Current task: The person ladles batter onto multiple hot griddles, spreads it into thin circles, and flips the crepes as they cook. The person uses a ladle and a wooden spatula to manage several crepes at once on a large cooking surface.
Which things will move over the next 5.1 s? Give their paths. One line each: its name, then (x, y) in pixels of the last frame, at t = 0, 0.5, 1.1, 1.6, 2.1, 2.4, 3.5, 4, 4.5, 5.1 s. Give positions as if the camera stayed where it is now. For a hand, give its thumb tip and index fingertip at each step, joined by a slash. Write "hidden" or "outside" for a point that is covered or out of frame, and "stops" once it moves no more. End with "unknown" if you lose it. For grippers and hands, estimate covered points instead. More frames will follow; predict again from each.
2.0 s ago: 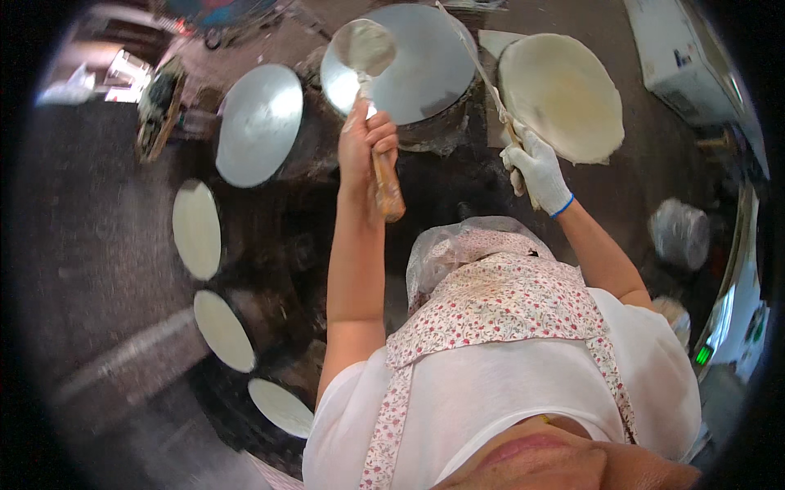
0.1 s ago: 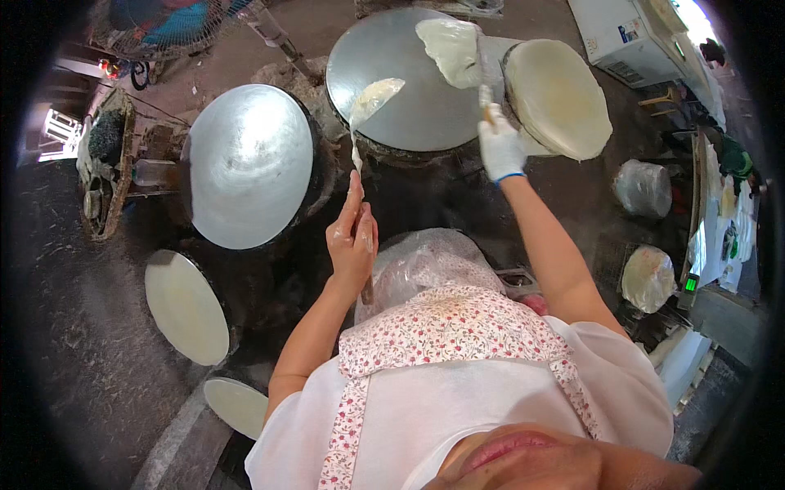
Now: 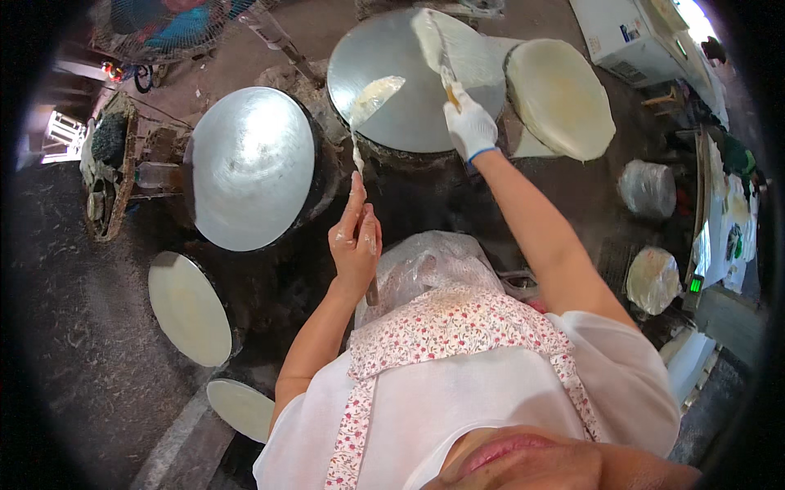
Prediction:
metal ladle with wooden handle: (358, 160) (351, 177) (356, 183) (371, 191) (377, 203) (383, 200) (335, 145) (358, 174) (207, 276) (244, 272)
long spatula with wooden handle: (446, 71) (480, 74) (427, 73) (423, 72) (400, 91) (392, 88) (425, 78) (488, 86) (373, 136) (423, 133)
left hand: (370, 217)/(357, 176) (363, 228)/(349, 190) (378, 231)/(361, 195) (402, 234)/(376, 206) (414, 240)/(386, 215) (417, 239)/(390, 216) (361, 171)/(340, 152) (385, 222)/(364, 187) (258, 324)/(209, 288) (281, 320)/(249, 286)
right hand: (453, 109)/(460, 92) (470, 103)/(475, 83) (448, 101)/(443, 80) (451, 95)/(439, 79) (440, 106)/(423, 89) (430, 98)/(416, 86) (454, 86)/(440, 75) (515, 125)/(504, 96) (376, 164)/(370, 133) (413, 165)/(410, 148)

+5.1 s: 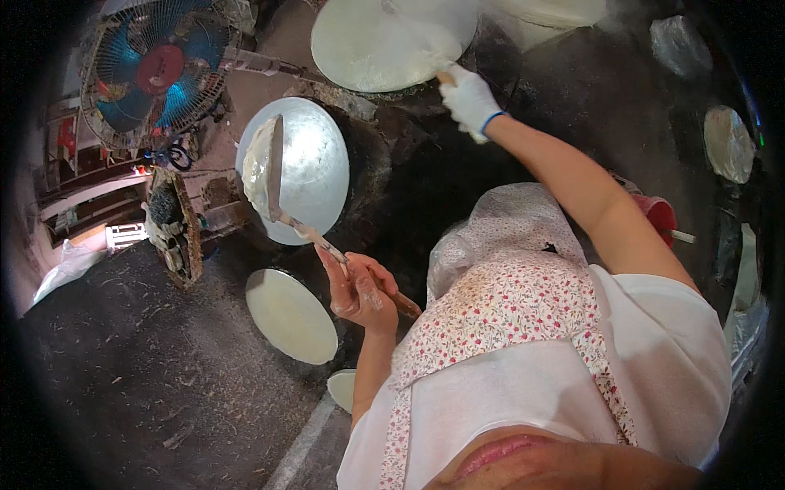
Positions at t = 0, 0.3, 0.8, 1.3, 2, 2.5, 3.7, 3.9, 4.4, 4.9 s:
metal ladle with wooden handle: (304, 230) (325, 212) (360, 174) (381, 148) (385, 128) (353, 47) (338, 175) (308, 230) (275, 188) (304, 137)
long spatula with wooden handle: (433, 61) (449, 74) (466, 47) (463, 85) (452, 31) (460, 33) (476, 42) (467, 29) (393, 70) (375, 122)
left hand: (353, 267)/(313, 242) (370, 251)/(329, 222) (413, 226)/(372, 191) (433, 196)/(388, 159) (428, 174)/(385, 141) (366, 57)/(351, 51) (338, 204)/(346, 222) (308, 248)/(315, 268) (275, 193)/(281, 207) (320, 151)/(306, 139)
right hand: (440, 92)/(431, 81) (465, 106)/(445, 81) (467, 71)/(453, 68) (490, 78)/(469, 60) (477, 56)/(469, 40) (487, 45)/(475, 33) (498, 60)/(486, 43) (488, 61)/(477, 42) (410, 93)/(409, 74) (409, 162)/(401, 129)

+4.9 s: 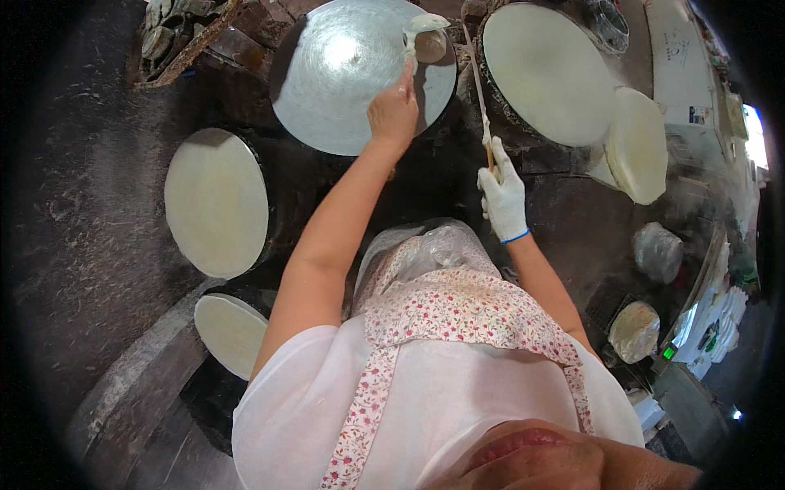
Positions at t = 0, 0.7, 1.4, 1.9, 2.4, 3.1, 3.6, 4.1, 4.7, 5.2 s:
metal ladle with wooden handle: (410, 59) (284, 132) (278, 178) (283, 194) (322, 206) (333, 214) (336, 211) (328, 210) (339, 226) (262, 170)
long spatula with wooden handle: (485, 118) (420, 88) (396, 64) (381, 55) (401, 52) (374, 42) (333, 83) (340, 75) (327, 96) (350, 111)
left hand: (410, 84)/(408, 62) (299, 160)/(290, 137) (296, 221)/(285, 192) (312, 233)/(294, 204) (349, 244)/(329, 220) (365, 247)/(341, 225) (372, 242)/(348, 223) (360, 240)/(337, 223) (370, 254)/(348, 238) (292, 188)/(272, 175)
right hand: (481, 173)/(493, 142) (425, 128)/(434, 105) (405, 94)/(412, 79) (400, 86)/(404, 71) (414, 79)/(413, 68) (395, 64)/(392, 56) (370, 86)/(362, 79) (362, 82)/(356, 79) (366, 95)/(356, 86) (389, 101)/(377, 90)

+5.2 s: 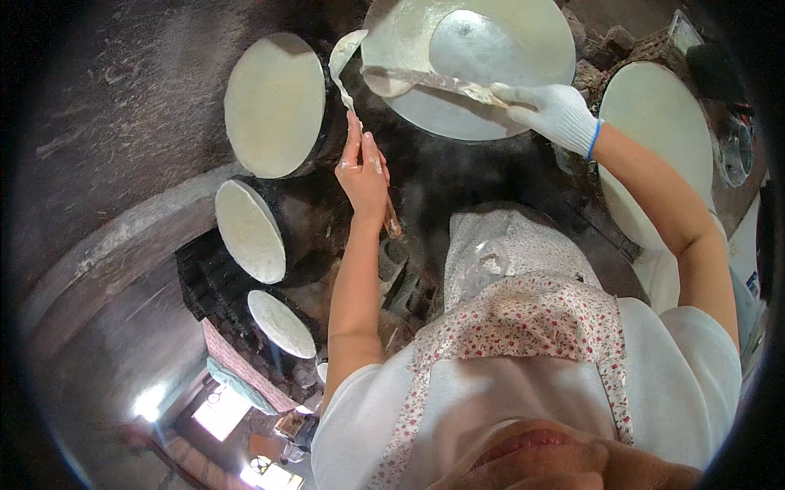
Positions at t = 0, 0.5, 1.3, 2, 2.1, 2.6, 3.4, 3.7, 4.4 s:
metal ladle with wooden handle: (348, 103) (375, 144) (211, 224) (267, 208) (269, 209) (263, 211) (252, 216) (256, 218) (260, 207)
long spatula with wooden handle: (466, 89) (483, 102) (404, 96) (411, 116) (385, 116) (444, 131) (375, 89) (427, 72) (449, 110)
left hand: (370, 136)/(356, 112) (393, 180)/(381, 155) (248, 255)/(210, 226) (278, 243)/(268, 212) (279, 245)/(269, 214) (275, 248)/(265, 219) (272, 256)/(254, 226) (275, 258)/(259, 228) (273, 249)/(264, 219)
right hand: (510, 102)/(503, 84) (528, 133)/(519, 109) (401, 131)/(407, 102) (406, 149)/(416, 123) (401, 153)/(407, 125) (434, 173)/(442, 148) (395, 126)/(392, 101) (436, 120)/(437, 93) (442, 148)/(460, 119)

